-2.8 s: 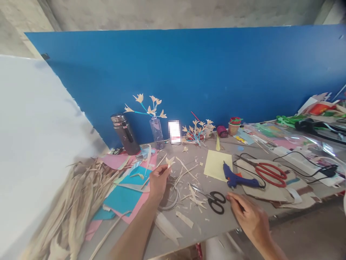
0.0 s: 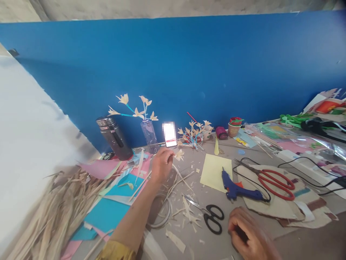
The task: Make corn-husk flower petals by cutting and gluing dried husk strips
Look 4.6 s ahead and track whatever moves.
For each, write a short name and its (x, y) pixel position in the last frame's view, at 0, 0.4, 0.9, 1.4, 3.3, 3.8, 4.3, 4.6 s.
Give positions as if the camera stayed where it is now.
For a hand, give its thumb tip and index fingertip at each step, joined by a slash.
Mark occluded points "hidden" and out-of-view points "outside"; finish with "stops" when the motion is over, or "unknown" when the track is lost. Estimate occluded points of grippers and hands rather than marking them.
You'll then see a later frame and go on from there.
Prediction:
small corn-husk flower: (178, 155) (175, 152) (173, 153) (172, 153) (179, 145) (169, 142) (161, 155) (159, 156)
left hand: (171, 158)/(176, 157) (170, 157)/(172, 158) (169, 160)/(170, 159) (163, 156)/(162, 152) (164, 164)/(161, 162) (160, 163)/(161, 165) (161, 161)/(162, 160) (162, 164)/(164, 163)
right hand: (238, 231)/(235, 235) (239, 228)/(238, 237) (229, 223)/(227, 229) (230, 222)/(224, 223) (180, 140)/(180, 141) (171, 139)/(170, 140) (163, 157)/(162, 158) (165, 159)/(165, 160)

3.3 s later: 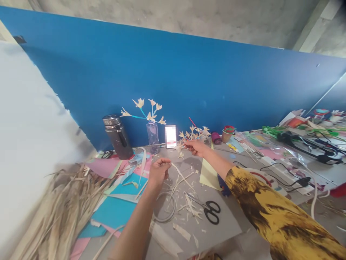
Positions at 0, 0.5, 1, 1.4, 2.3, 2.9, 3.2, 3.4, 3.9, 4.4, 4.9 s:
small corn-husk flower: (181, 147) (172, 144) (166, 156) (164, 157) (163, 156) (175, 155) (176, 152) stops
left hand: (171, 164)/(168, 163) (166, 163)/(165, 165) (168, 162)/(167, 161) (168, 164)/(169, 163) (167, 164)/(167, 165) (172, 155)/(170, 157) (171, 147)/(169, 147) (171, 150)/(171, 153) (217, 199)/(218, 198) (206, 234)/(213, 239) (202, 230)/(207, 236)
right hand: (182, 142)/(181, 143) (175, 141)/(173, 142) (167, 158)/(165, 158) (169, 160)/(168, 160) (216, 202)/(214, 210) (213, 211)/(208, 214) (216, 209)/(213, 214) (218, 205)/(216, 216) (225, 199)/(218, 216) (208, 234)/(214, 254) (207, 237)/(212, 249)

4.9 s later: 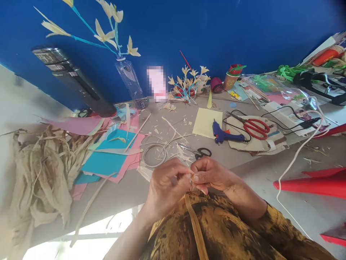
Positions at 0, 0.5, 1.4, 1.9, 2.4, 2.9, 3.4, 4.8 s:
left hand: (186, 173)/(192, 178) (184, 170)/(188, 172) (186, 176)/(190, 181) (172, 169)/(173, 183) (186, 176)/(188, 177) (190, 173)/(191, 175) (188, 173)/(192, 175) (192, 179)/(191, 177)
right hand: (191, 179)/(196, 186) (189, 172)/(193, 173) (195, 175)/(199, 181) (194, 173)/(200, 180) (193, 168)/(196, 180) (194, 169)/(200, 180) (194, 169)/(198, 178) (193, 177)/(198, 184)

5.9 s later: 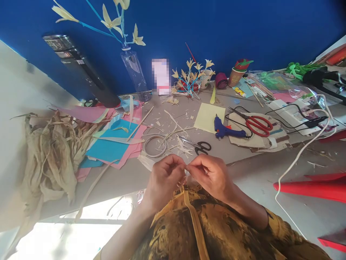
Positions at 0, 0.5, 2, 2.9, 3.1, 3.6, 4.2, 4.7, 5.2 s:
wide pale corn-husk strip: (146, 162) (146, 162) (146, 162) (146, 162) (154, 172) (178, 162) (186, 151) (185, 142) (187, 143)
left hand: (184, 165)/(183, 170) (187, 171)/(180, 172) (205, 196)/(199, 209) (158, 182)/(161, 175) (155, 185)/(162, 182) (175, 152)/(179, 155) (190, 159)/(184, 154) (192, 157)/(186, 153) (186, 149)/(185, 154)
right hand: (189, 166)/(194, 175) (187, 165)/(190, 173) (199, 165)/(194, 168) (199, 163)/(195, 173) (197, 163)/(194, 165) (180, 155)/(186, 164) (190, 141)/(190, 150) (189, 136)/(188, 143) (191, 138)/(190, 147)

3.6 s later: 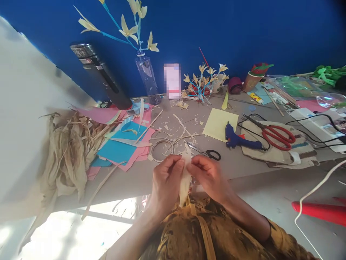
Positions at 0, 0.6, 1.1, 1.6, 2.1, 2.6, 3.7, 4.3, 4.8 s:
wide pale corn-husk strip: (185, 174) (194, 162) (194, 152) (195, 155) (191, 157) (191, 158) (198, 152) (197, 153) (206, 161)
narrow pale corn-husk strip: hidden hidden hidden hidden hidden hidden (162, 142) (171, 136) (167, 145)
left hand: (182, 160)/(186, 163) (197, 169)/(192, 163) (200, 168)/(193, 162) (194, 158)/(193, 163) (187, 149)/(188, 161) (183, 146)/(186, 159) (164, 141)/(166, 151) (171, 139)/(168, 136) (201, 169)/(194, 176)
right hand: (187, 164)/(193, 174) (199, 149)/(198, 158) (198, 144)/(196, 151) (200, 147)/(198, 156) (195, 150)/(195, 157) (196, 151)/(194, 159) (205, 142)/(204, 152) (205, 142)/(205, 152) (199, 167)/(206, 167)

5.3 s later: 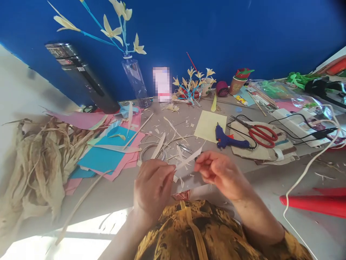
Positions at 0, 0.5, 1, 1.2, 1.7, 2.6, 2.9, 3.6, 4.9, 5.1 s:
wide pale corn-husk strip: (188, 160) (188, 172) (187, 182) (187, 176) (188, 186) (187, 177) (188, 181) (189, 182) (175, 164) (178, 161)
black-handled scissors: (194, 155) (194, 155) (194, 155) (194, 155) (194, 155) (194, 155) (194, 155) (194, 155) (208, 165) (206, 175)
left hand: (169, 170)/(175, 171) (177, 178)/(178, 174) (177, 180)/(173, 189) (176, 179)/(171, 187) (181, 187)/(176, 194) (177, 180)/(175, 187) (181, 186)/(178, 194) (181, 185)/(178, 192) (167, 172)/(165, 179) (169, 167)/(167, 175)
right hand: (215, 163)/(202, 163) (189, 168)/(190, 168) (197, 178)/(196, 177) (220, 163)/(201, 155) (203, 175)/(198, 170) (196, 188)/(187, 168) (183, 183)/(190, 181) (200, 165)/(197, 167) (214, 176)/(207, 176) (218, 189)/(204, 190)

